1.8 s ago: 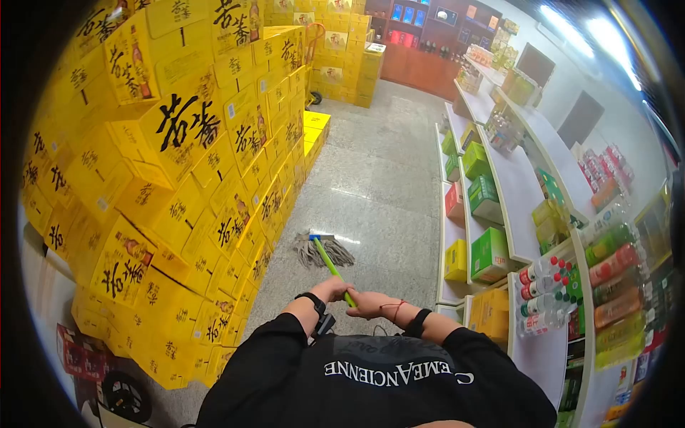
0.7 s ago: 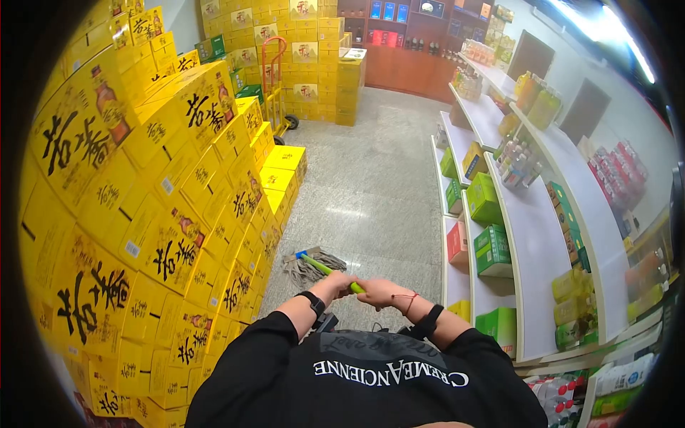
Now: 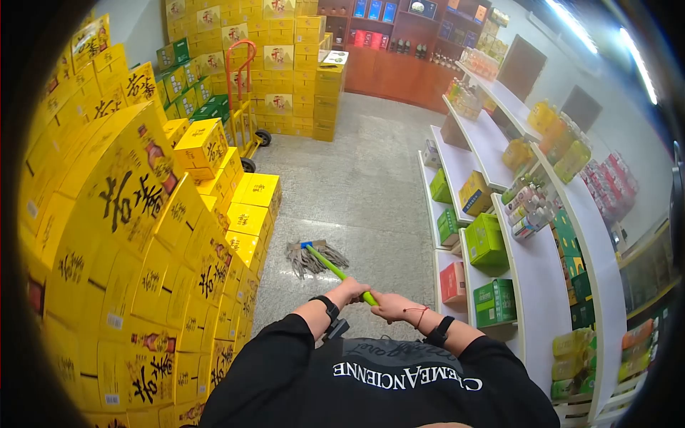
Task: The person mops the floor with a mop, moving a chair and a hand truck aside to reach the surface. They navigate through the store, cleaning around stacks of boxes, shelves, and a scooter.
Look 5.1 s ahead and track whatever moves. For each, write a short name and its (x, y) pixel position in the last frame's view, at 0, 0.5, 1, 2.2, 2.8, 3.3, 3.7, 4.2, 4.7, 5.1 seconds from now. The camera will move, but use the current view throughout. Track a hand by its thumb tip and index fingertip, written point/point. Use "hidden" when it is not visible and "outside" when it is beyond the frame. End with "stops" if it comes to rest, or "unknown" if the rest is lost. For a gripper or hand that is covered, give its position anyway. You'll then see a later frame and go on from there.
string mop with green handle: (331, 266) (360, 203) (375, 157) (373, 103) (385, 85) (383, 79) (383, 73) (389, 68) (397, 64) (397, 69)
left hand: (370, 287)/(364, 294) (387, 227)/(381, 233) (391, 178)/(387, 182) (384, 118)/(381, 120) (393, 97)/(389, 98) (390, 91)/(386, 92) (388, 83)/(384, 84) (392, 75)/(389, 76) stops
right hand: (375, 308)/(372, 296) (387, 236)/(388, 226) (394, 175)/(394, 172) (383, 111)/(384, 111) (393, 89)/(391, 94) (388, 80)/(388, 85) (385, 72)/(386, 77) (390, 68)/(390, 71) (398, 62)/(397, 67) (401, 68)/(400, 71)

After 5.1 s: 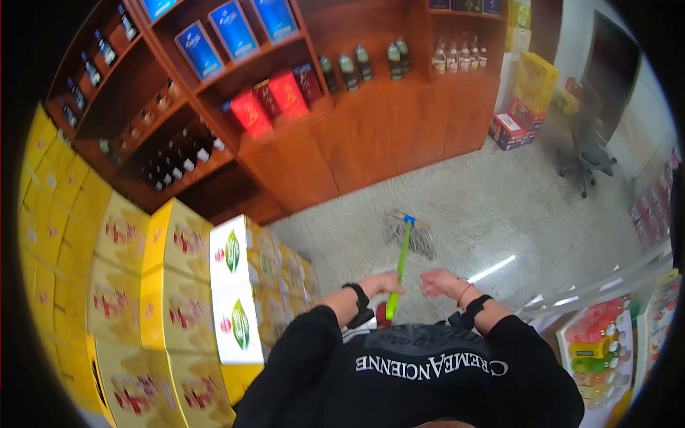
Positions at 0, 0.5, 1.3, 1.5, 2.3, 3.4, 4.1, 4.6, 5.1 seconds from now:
string mop with green handle: (402, 258) (425, 216) (479, 161) (484, 155) (510, 131) (585, 180) (617, 203) (628, 223) (647, 257)
left hand: (403, 291)/(396, 283) (411, 242)/(414, 236) (468, 149)/(466, 151) (466, 136)/(466, 137) (486, 115)/(493, 120) (571, 157)/(576, 166) (607, 180)/(608, 190) (622, 201)/(621, 207) (647, 236)/(645, 243)
right hand: (422, 276)/(421, 278) (416, 240)/(414, 245) (454, 176)/(454, 176) (455, 167)/(455, 169) (498, 137)/(497, 141) (574, 177)/(571, 180) (608, 201)/(605, 203) (620, 221)/(617, 222) (640, 255)/(637, 256)

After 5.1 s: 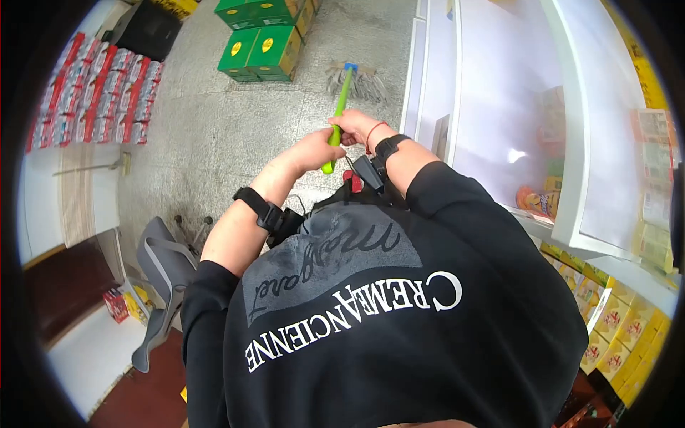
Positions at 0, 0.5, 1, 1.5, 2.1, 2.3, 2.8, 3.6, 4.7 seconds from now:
string mop with green handle: (341, 104) (354, 50) (340, 3) outside outside outside outside outside outside
left hand: (345, 154)/(340, 137) (363, 82)/(359, 79) (339, 19)/(341, 15) outside outside outside outside outside outside
right hand: (329, 119)/(332, 126) (348, 63)/(348, 70) (334, 14)/(336, 19) outside outside outside outside outside outside

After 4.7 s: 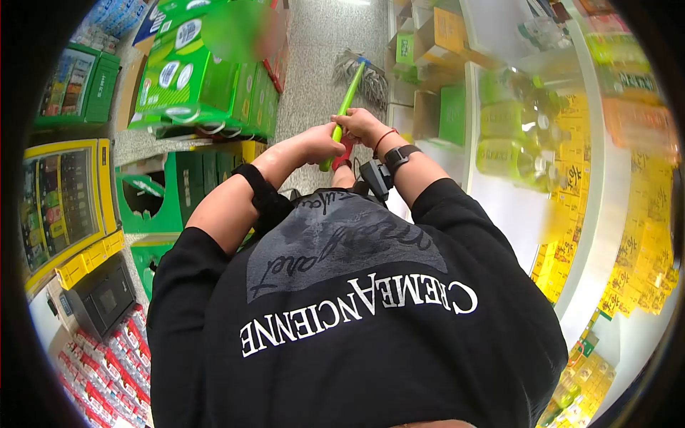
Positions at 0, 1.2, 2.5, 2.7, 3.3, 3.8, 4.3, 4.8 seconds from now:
string mop with green handle: (348, 100) outside outside outside outside hidden hidden hidden
left hand: (342, 150)/(343, 130) outside outside outside outside unknown
right hand: (333, 117)/(339, 124) outside outside outside outside outside unknown

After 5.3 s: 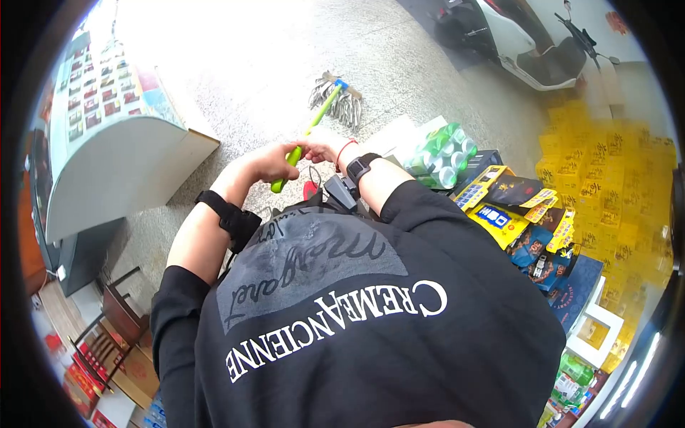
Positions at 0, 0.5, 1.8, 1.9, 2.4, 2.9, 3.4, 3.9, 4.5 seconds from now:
string mop with green handle: (318, 118) (348, 50) (458, 10) (466, 13) (500, 26) (521, 31) (539, 57) (558, 101) (576, 142)
left hand: (294, 176)/(298, 149) (315, 84)/(324, 74) outside outside (480, 0)/(482, 10) (501, 12)/(501, 21) (522, 38)/(519, 41) (552, 82)/(548, 86) (566, 144)/(563, 141)
right hand: (292, 143)/(296, 149) (323, 67)/(322, 75) outside/(423, 0) (432, 2)/(431, 5) (479, 18)/(474, 19) (510, 21)/(501, 21) (526, 42)/(520, 41) (548, 84)/(544, 84) (574, 127)/(572, 130)

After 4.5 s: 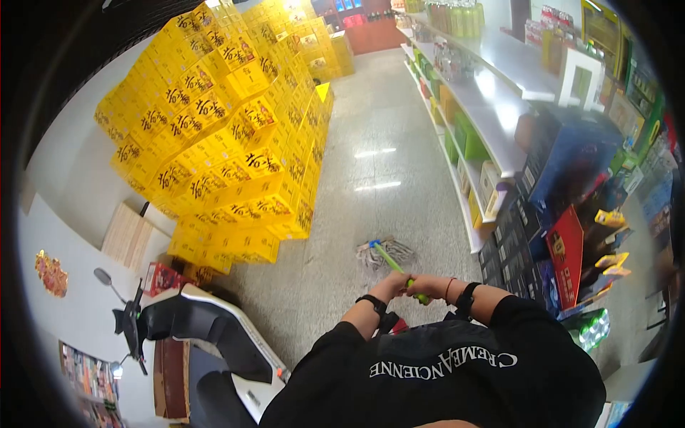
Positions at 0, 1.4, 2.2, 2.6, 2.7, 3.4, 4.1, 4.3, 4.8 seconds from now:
string mop with green handle: (393, 264) (383, 128) (377, 92) (371, 83) (370, 82) (363, 71) (362, 60) (366, 57) (369, 51)
left hand: (412, 272)/(414, 279) (397, 136)/(399, 143) (342, 96)/(344, 98) (328, 94)/(329, 94) (326, 92)/(328, 93) (333, 77)/(334, 78) (340, 67)/(341, 68) (343, 63)/(344, 64) (346, 55)/(347, 55)
right hand: (407, 294)/(405, 288) (397, 137)/(393, 137) (384, 98)/(385, 99) (376, 89)/(377, 91) (376, 88)/(377, 90) (368, 76)/(369, 77) (365, 63)/(367, 64) (369, 61)/(371, 61) (371, 54)/(373, 54)

